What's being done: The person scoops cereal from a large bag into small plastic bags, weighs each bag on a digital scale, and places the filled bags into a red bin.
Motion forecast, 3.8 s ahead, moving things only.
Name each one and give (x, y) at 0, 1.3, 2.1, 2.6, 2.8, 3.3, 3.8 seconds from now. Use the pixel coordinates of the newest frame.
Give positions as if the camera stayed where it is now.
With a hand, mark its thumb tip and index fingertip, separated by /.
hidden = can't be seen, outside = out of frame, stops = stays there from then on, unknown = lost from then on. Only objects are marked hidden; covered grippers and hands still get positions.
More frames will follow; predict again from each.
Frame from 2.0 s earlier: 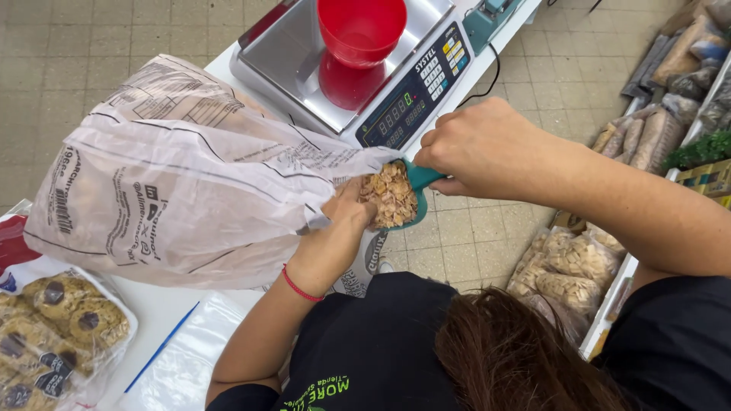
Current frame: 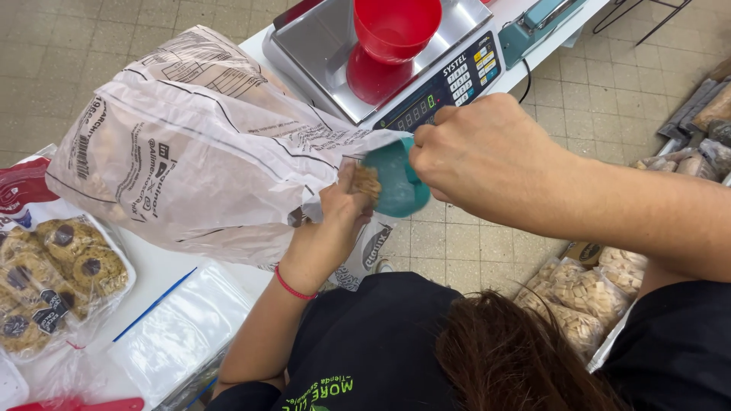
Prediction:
teal plastic scoop: (399, 175) (401, 190) (362, 201) (357, 204) (357, 205) (299, 227) (303, 234)
small clear plastic bag: (364, 186) (428, 225) outside (417, 16) stops
left hand: (366, 216)/(366, 218) (426, 264)/(427, 266) outside (399, 6)/outside (429, 135)/(395, 110) (225, 284)/(232, 258) (205, 327)/(225, 284)
right hand: (441, 160)/(459, 173) (447, 214)/(437, 189) (407, 200)/(400, 185) (402, 205)/(395, 189) (394, 215)/(392, 191) (326, 226)/(330, 211) (297, 242)/(298, 215)

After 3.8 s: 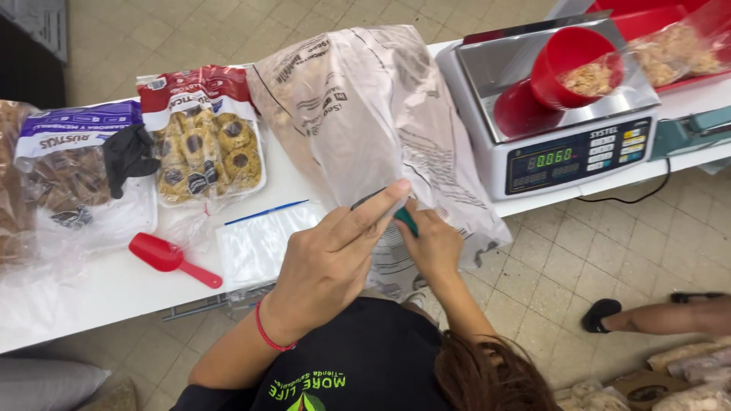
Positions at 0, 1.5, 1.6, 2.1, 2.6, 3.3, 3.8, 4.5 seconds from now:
teal plastic scoop: (404, 217) (428, 231) (433, 241) (616, 274) outside (707, 70) (719, 59) (728, 67)
small clear plastic bag: (596, 76) (596, 76) (596, 76) (596, 76) (586, 79) (581, 80) (583, 76) (585, 72)
left hand: (360, 229)/(400, 200) (349, 235)/(396, 206) (358, 237)/(395, 216) (619, 146)/(610, 133) (614, 64)/(613, 68) (601, 74)/(614, 70) (608, 75)/(643, 62) (606, 74)/(655, 45)
right hand: (397, 221)/(407, 200) (461, 264)/(471, 241) (472, 275)/(481, 251) (679, 331)/(698, 297) outside outside outside outside

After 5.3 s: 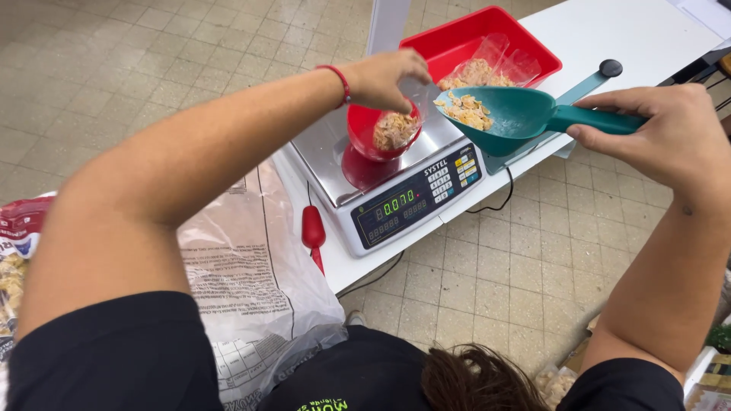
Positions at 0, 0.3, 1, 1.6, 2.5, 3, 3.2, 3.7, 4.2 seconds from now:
teal plastic scoop: (516, 118) (525, 115) (480, 83) (476, 95) (489, 94) (479, 92) (483, 89) (535, 246) (277, 346)
left hand: (408, 110)/(431, 83) (397, 89)/(411, 66) (380, 96)/(407, 77) (376, 110)/(403, 79) (373, 113)/(399, 71) (397, 106)/(414, 72) (406, 131)/(410, 73) (330, 202)/(322, 177) outside/(142, 410)
right hand: (573, 133)/(582, 109) (577, 129)/(591, 101) (531, 81)/(548, 52) (521, 94)/(540, 55) (547, 92)/(557, 67) (520, 90)/(534, 55) (524, 80)/(535, 49) (622, 266)/(606, 212) (318, 368)/(313, 337)

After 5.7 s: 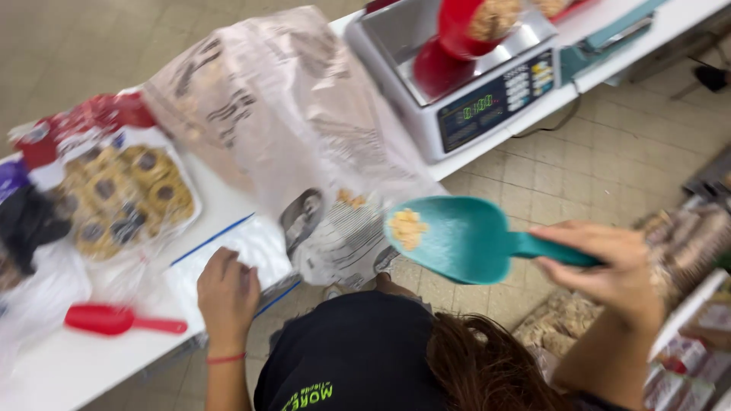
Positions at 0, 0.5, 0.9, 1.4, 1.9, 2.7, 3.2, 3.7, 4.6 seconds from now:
teal plastic scoop: (471, 240) outside outside outside outside (349, 229) (332, 220) (326, 223) (324, 255)
left hand: (252, 270)/(244, 271) (242, 265)/(240, 261) (229, 261)/(218, 250) (229, 262)/(217, 247) (218, 264)/(209, 248) (243, 264)/(215, 261) (233, 271)/(219, 260) (245, 271)/(233, 263) (255, 290)/(241, 285)
right hand: (535, 264)/(535, 235) (721, 2)/outside outside outside (704, 12)/outside (374, 235)/(376, 218) (330, 219)/(332, 200) (331, 226)/(335, 200) (357, 250)/(354, 230)

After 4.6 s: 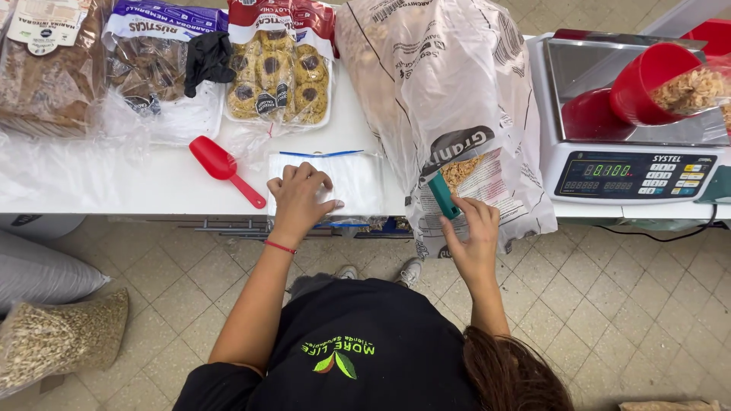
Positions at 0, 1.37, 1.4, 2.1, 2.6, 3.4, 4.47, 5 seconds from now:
small clear plastic bag: hidden hidden hidden (319, 198) (343, 254) (421, 307) (428, 320) (444, 332)
left hand: (335, 205)/(328, 195) (328, 207)/(322, 208) (331, 207)/(322, 208) (313, 190)/(313, 192) (302, 227)/(316, 233) (366, 307)/(366, 310) (439, 325)/(427, 323) (433, 332)/(429, 340)
right hand: (442, 219)/(452, 200) (422, 238)/(427, 221) (421, 238)/(425, 222) (436, 248)/(446, 233) (403, 283)/(419, 242) (479, 314)/(461, 324) (438, 314)/(439, 312) (473, 318)/(468, 318)

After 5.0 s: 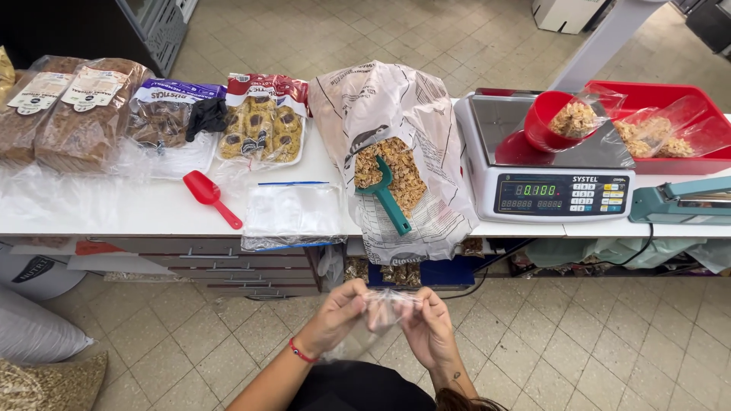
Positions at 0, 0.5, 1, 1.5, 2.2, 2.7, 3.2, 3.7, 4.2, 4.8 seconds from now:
teal plastic scoop: (380, 187) (380, 187) (380, 187) (389, 171) (465, 246) (446, 229) (424, 208) (416, 203) (434, 208) (415, 219)
small clear plastic bag: (385, 311) (387, 370) (368, 277) (383, 283) (408, 198) (399, 220) (402, 215) (397, 210) (399, 189) (402, 201)
left hand: (369, 300)/(367, 310) (387, 324)/(379, 335) (368, 296)/(369, 294) (370, 282)/(356, 282) (389, 188)/(392, 194) (393, 204)/(394, 213) (383, 221)/(387, 223) (381, 219)/(383, 224) (378, 186)/(387, 180) (392, 203)/(401, 211)
right hand: (415, 303)/(412, 305) (418, 383)/(401, 391) (378, 213)/(393, 193) (402, 203)/(412, 194) (500, 281)/(499, 256) (485, 256)/(488, 236) (460, 200)/(473, 199) (455, 204)/(466, 196) (480, 234)/(485, 229) (426, 234)/(437, 231)

